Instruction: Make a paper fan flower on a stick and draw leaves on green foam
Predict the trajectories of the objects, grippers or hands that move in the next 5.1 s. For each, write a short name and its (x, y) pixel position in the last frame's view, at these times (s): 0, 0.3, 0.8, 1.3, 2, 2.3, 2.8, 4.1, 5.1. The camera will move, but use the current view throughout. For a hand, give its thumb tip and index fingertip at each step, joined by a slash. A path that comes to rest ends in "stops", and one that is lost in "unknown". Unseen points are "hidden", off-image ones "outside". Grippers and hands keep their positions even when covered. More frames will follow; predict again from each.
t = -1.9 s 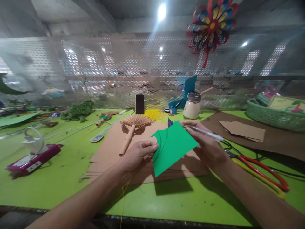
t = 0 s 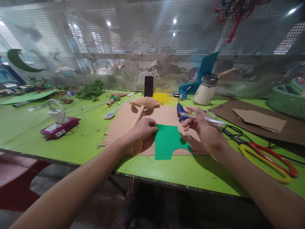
white pen: (202, 119) (194, 122) (187, 129) (189, 128) (189, 123) (181, 127) (177, 128) stops
left hand: (159, 130)/(156, 132) (157, 130)/(155, 135) (159, 140)/(157, 143) (168, 160)/(163, 151) (167, 160)/(165, 146) (167, 162)/(167, 147) (166, 163)/(163, 150) (167, 163)/(164, 148) (166, 161)/(164, 147)
right hand: (197, 110)/(185, 109) (188, 114)/(178, 119) (178, 125)/(174, 126) (179, 125)/(175, 127) (173, 123)/(175, 128) (171, 123)/(170, 130) (167, 124)/(169, 132) (166, 127)/(165, 131) (167, 127)/(166, 130)

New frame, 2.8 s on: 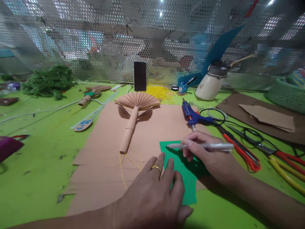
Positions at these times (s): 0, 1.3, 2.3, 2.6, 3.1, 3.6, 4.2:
right hand: (183, 140)/(186, 152) (182, 146)/(179, 149) (183, 145)/(180, 148) (184, 148)/(180, 151) (183, 149)/(179, 152) (183, 148)/(179, 152) (184, 146)/(181, 150)

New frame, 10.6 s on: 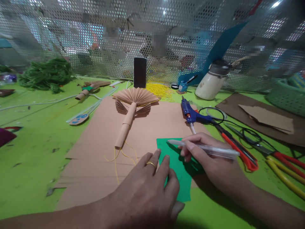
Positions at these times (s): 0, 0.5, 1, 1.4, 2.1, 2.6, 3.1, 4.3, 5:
white pen: (203, 148) (202, 151) (202, 150) (199, 150) (204, 150) (205, 151) (205, 151) (195, 153) (196, 151)
right hand: (186, 144)/(183, 151) (185, 147)/(183, 153) (187, 146)/(184, 152) (184, 147)/(179, 149) (187, 145)/(183, 150) (189, 148)/(186, 154) (189, 148)/(187, 155) (179, 150)/(176, 152) (179, 148)/(176, 151)

